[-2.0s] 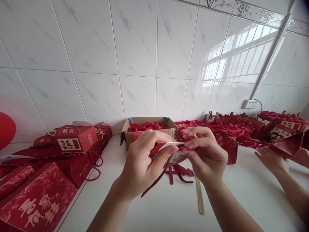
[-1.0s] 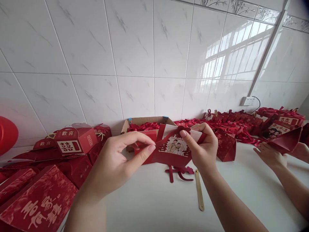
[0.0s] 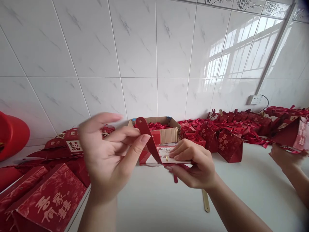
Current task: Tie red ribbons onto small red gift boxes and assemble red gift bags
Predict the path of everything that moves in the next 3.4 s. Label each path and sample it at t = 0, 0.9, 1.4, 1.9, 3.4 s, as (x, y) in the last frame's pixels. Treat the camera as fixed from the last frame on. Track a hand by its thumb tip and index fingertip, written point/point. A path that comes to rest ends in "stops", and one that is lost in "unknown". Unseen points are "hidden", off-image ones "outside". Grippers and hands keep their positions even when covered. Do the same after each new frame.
red gift box with couple illustration: (170, 155) (181, 152) (174, 146) (178, 142) (175, 141)
dark red handle strap: (150, 140) (163, 156) (168, 163) (169, 164) (169, 155)
left hand: (147, 135)/(129, 115) (166, 151)/(176, 149) (165, 163)/(179, 155) (166, 153)/(174, 151) (164, 152)/(174, 154)
right hand: (168, 164)/(177, 167) (176, 161)/(184, 164) (179, 157)/(187, 161) (179, 156)/(185, 167) (178, 149)/(182, 160)

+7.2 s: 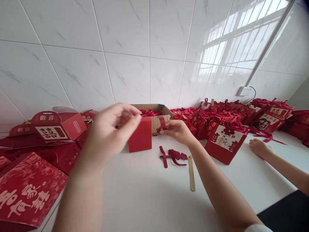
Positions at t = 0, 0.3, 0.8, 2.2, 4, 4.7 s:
plain red gift box: (141, 135) (141, 135) (141, 135) (152, 162) (157, 172) (170, 190)
open cardboard box: (147, 118) (147, 118) (147, 118) (145, 120) (122, 142) (128, 141)
bunch of red satin ribbons: (147, 113) (147, 113) (147, 113) (147, 113) (147, 113) (130, 134)
dark red handle strap: (162, 124) (181, 145) (186, 133) (167, 140) (175, 149) (183, 165)
left hand: (142, 120)/(142, 118) (159, 141)/(166, 139) (160, 136)/(165, 139) (135, 126)/(134, 134) (149, 132)/(144, 123) (142, 147)/(144, 144)
right hand: (160, 133)/(160, 131) (166, 154)/(167, 149) (169, 141)/(169, 138) (158, 148)/(157, 145) (166, 155)/(164, 156) (175, 180)/(182, 184)

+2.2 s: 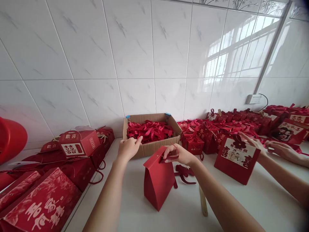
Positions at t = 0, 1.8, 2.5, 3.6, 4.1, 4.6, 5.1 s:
plain red gift box: (159, 179) (163, 189) (175, 209) (178, 224) (175, 213) (174, 211) (174, 210)
open cardboard box: (152, 134) (131, 157) (137, 155) (139, 156) (139, 156) (144, 149) (148, 136)
bunch of red satin ribbons: (150, 131) (150, 131) (138, 150) (141, 147) (147, 141) (153, 136) (142, 130)
dark red handle strap: (173, 155) (182, 164) (188, 182) (189, 206) (187, 207) (185, 205) (182, 204)
left hand: (143, 140)/(142, 148) (155, 147)/(151, 137) (150, 161)/(151, 158) (135, 148)/(137, 143) unknown
right hand: (164, 163)/(164, 160) (172, 171)/(170, 171) (180, 198)/(189, 204) (186, 226)/(190, 230) (186, 221)/(187, 222) unknown

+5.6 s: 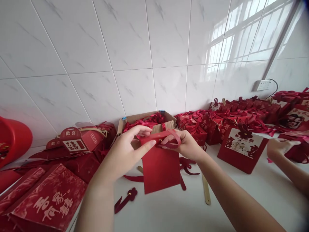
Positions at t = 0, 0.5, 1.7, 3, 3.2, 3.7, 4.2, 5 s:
plain red gift box: (161, 164) (161, 152) (164, 147) (170, 146) (169, 159) (170, 150) (176, 142) (177, 143)
dark red handle strap: (170, 140) (180, 134) (184, 146) (184, 122) (163, 131) (158, 137) (157, 142) (156, 148)
left hand: (154, 140)/(151, 133) (159, 127)/(153, 117) (160, 128)/(158, 130) (159, 134)/(164, 136) (154, 132)/(156, 122) (155, 132)/(161, 128) (157, 140)/(159, 131) (156, 140)/(159, 137)
right hand: (162, 148)/(161, 147) (167, 133)/(168, 132) (170, 136)/(168, 136) (170, 135)/(174, 129) (162, 145)/(169, 140) (162, 147)/(173, 147) (166, 148)/(180, 150) (170, 149)/(181, 154)

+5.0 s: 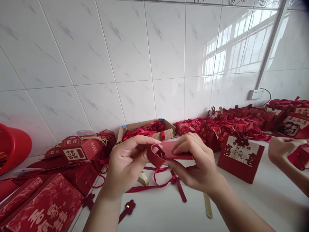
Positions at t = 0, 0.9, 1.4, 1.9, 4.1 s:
plain red gift box: (175, 150) (176, 142) (171, 146) (176, 159) (202, 128)
dark red handle strap: (155, 155) (161, 171) (162, 160) (167, 135) hidden
left hand: (155, 148)/(158, 145) (156, 162)/(162, 170) (157, 159)/(148, 158) (161, 155)/(158, 135) unknown
right hand: (168, 156)/(179, 161) (171, 153)/(178, 166) (171, 153)/(175, 161) (170, 140)/(178, 141) (171, 149)/(171, 148)

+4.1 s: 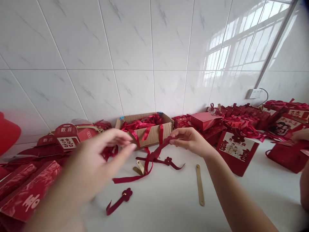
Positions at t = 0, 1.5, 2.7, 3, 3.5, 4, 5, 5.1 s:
red floral gift box with gold characters: (31, 190) (31, 190) (115, 169) (128, 165) (154, 155) (155, 163) (155, 157) (155, 157)
dark red handle strap: (162, 146) (156, 149) (160, 150) (149, 165) (165, 139) (163, 146) stops
right hand: (170, 141)/(170, 140) (164, 147)/(161, 138) (182, 142)/(185, 141) (157, 161)/(158, 163) (164, 141)/(164, 140) (160, 145)/(160, 145) stops

